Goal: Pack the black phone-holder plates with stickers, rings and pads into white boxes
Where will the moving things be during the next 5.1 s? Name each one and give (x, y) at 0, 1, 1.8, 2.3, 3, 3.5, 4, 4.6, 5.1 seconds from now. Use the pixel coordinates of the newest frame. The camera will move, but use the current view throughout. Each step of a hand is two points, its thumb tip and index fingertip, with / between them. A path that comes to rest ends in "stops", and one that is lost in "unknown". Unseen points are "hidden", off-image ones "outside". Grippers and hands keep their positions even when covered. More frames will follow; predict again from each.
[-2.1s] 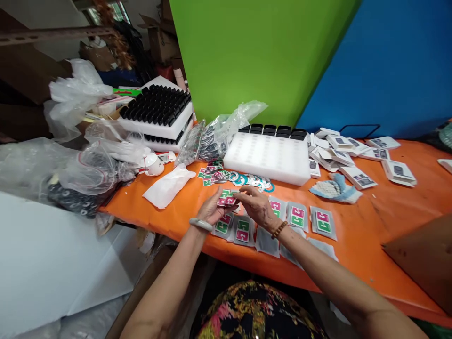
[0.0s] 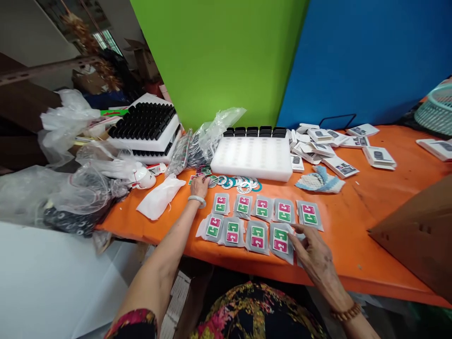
pink and green sticker card: hidden hidden (286, 226) (309, 246) (310, 253) stops
bunch of teal and white rings: (237, 183) (237, 183) (237, 183) (237, 183) (243, 184) (239, 180) (233, 179) (232, 178) (240, 217)
left hand: (209, 178)/(209, 180) (209, 181)/(208, 180) (282, 239)/(276, 220) (253, 230)/(250, 222) (229, 182)/(230, 183) (238, 181)/(234, 185) (234, 185)/(232, 184) (218, 168)/(224, 174) (233, 201)/(248, 202)
right hand: (291, 232)/(291, 226) (294, 232)/(293, 227) (293, 227)/(293, 220) (314, 244)/(307, 236) (259, 187)/(261, 184) (245, 186)/(251, 178) (238, 181)/(240, 175) (234, 178)/(233, 176) (245, 205)/(245, 198)

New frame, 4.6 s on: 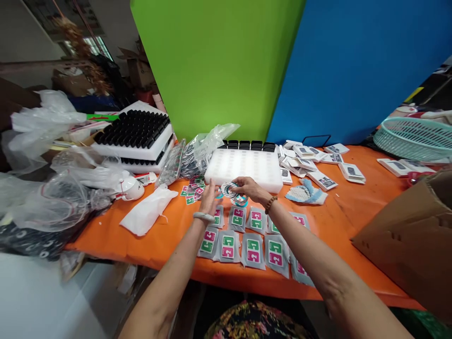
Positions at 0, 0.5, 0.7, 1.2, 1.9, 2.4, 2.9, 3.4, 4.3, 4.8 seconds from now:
bunch of teal and white rings: (228, 189) (236, 229) (247, 239) (270, 265) (278, 248) (276, 246) (268, 247) (257, 242) (242, 242) (231, 245)
white ring: hidden hidden hidden (289, 261) (298, 222) (300, 225) stops
white ring: hidden hidden hidden hidden hidden (283, 244) (277, 221) stops
teal ring: hidden hidden hidden hidden hidden hidden hidden (265, 240) (256, 221) (256, 221)
teal ring: hidden hidden hidden hidden hidden hidden hidden hidden (251, 240) (240, 218)
left hand: (214, 180)/(220, 185) (229, 214)/(244, 214) (239, 223)/(252, 224) (279, 252)/(278, 252) (293, 243)/(284, 238) (292, 243)/(284, 235) (278, 242)/(270, 235) (270, 236)/(261, 231) (250, 235)/(243, 231) (234, 236)/(232, 235)
right hand: (230, 190)/(229, 188) (243, 218)/(241, 211) (263, 233)/(262, 234) (296, 253)/(299, 258) (307, 218)/(309, 221) (295, 245)/(293, 246) (283, 217)/(287, 219) (274, 232)/(273, 231) (255, 235)/(257, 235) (242, 214)/(245, 213)

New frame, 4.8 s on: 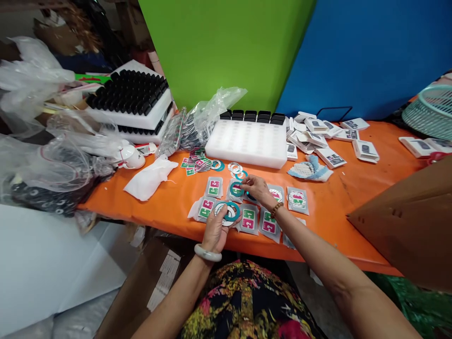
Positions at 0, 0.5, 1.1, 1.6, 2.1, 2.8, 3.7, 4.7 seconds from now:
bunch of teal and white rings: (227, 213) (218, 211) (207, 219) (203, 221) (190, 239) (207, 237) (217, 243) (236, 241)
teal ring: hidden (226, 206) (214, 187) stops
white ring: hidden hidden hidden (209, 217) (206, 210) stops
white ring: hidden hidden hidden hidden hidden (221, 229) (224, 212) (224, 212)
teal ring: hidden hidden hidden hidden hidden hidden (228, 239) (250, 217)
left hand: (230, 204)/(228, 204) (223, 201)/(221, 199) (206, 207)/(209, 208) (203, 209)/(205, 206) (189, 228)/(193, 228) (211, 229)/(213, 227) (222, 234)/(223, 231) (243, 233)/(243, 234)
right hand: (239, 186)/(243, 185) (226, 202)/(232, 202) (216, 184)/(217, 182) (207, 215)/(214, 212) (204, 204)/(207, 203) (221, 224)/(227, 223) (229, 232)/(231, 230) (249, 236)/(249, 235)

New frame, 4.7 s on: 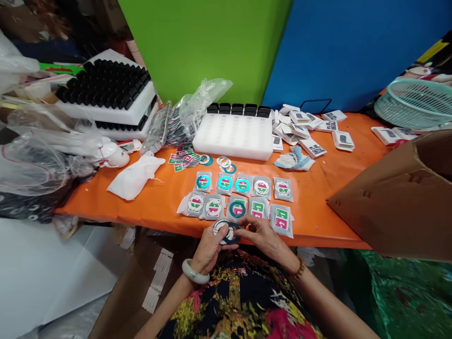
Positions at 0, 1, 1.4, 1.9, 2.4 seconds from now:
bunch of teal and white rings: (225, 232) (241, 234) (245, 232) (249, 236) (222, 220)
teal ring: (232, 233) (261, 210) stops
white ring: hidden hidden (253, 233) (252, 240) (285, 217)
left hand: (231, 224)/(232, 224) (249, 224)/(244, 228) (249, 223)/(247, 223) (252, 227)/(255, 231) (222, 211)/(226, 217)
right hand: (237, 226)/(238, 225) (250, 232)/(254, 235) (259, 227)/(262, 231) (257, 233)/(259, 237) (291, 212)/(292, 217)

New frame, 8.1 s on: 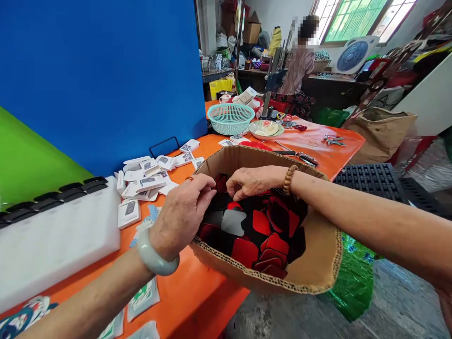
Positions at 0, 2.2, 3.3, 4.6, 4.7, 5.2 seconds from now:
left hand: (212, 190)/(215, 190) (216, 165)/(218, 166) (213, 165)/(222, 171) (223, 156)/(233, 166) (217, 158)/(223, 167) (216, 169)/(220, 169)
right hand: (236, 200)/(235, 200) (235, 193)/(237, 199) (250, 203)/(250, 205) (236, 167)/(239, 170) (239, 189)/(241, 189) (244, 202)/(248, 200)

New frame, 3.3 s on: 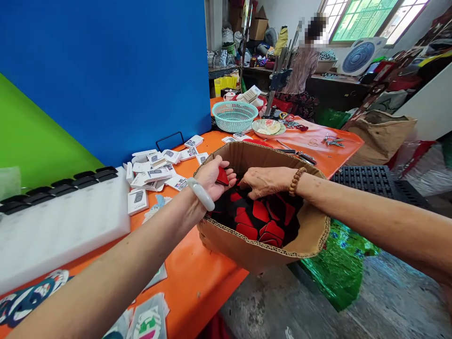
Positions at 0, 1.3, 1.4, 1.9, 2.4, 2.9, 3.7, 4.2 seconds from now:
left hand: (219, 158)/(228, 163) (229, 150)/(237, 159) (223, 152)/(229, 160) (222, 162)/(226, 162) (219, 153)/(230, 155) (222, 154)/(228, 161) (220, 153)/(226, 156) (222, 158)/(226, 162)
right hand: (251, 194)/(251, 196) (240, 161)/(242, 163) (242, 181)/(243, 181) (246, 192)/(249, 190) (237, 161)/(241, 161) (250, 180)/(246, 180) (233, 160)/(233, 168) (254, 201)/(240, 189)

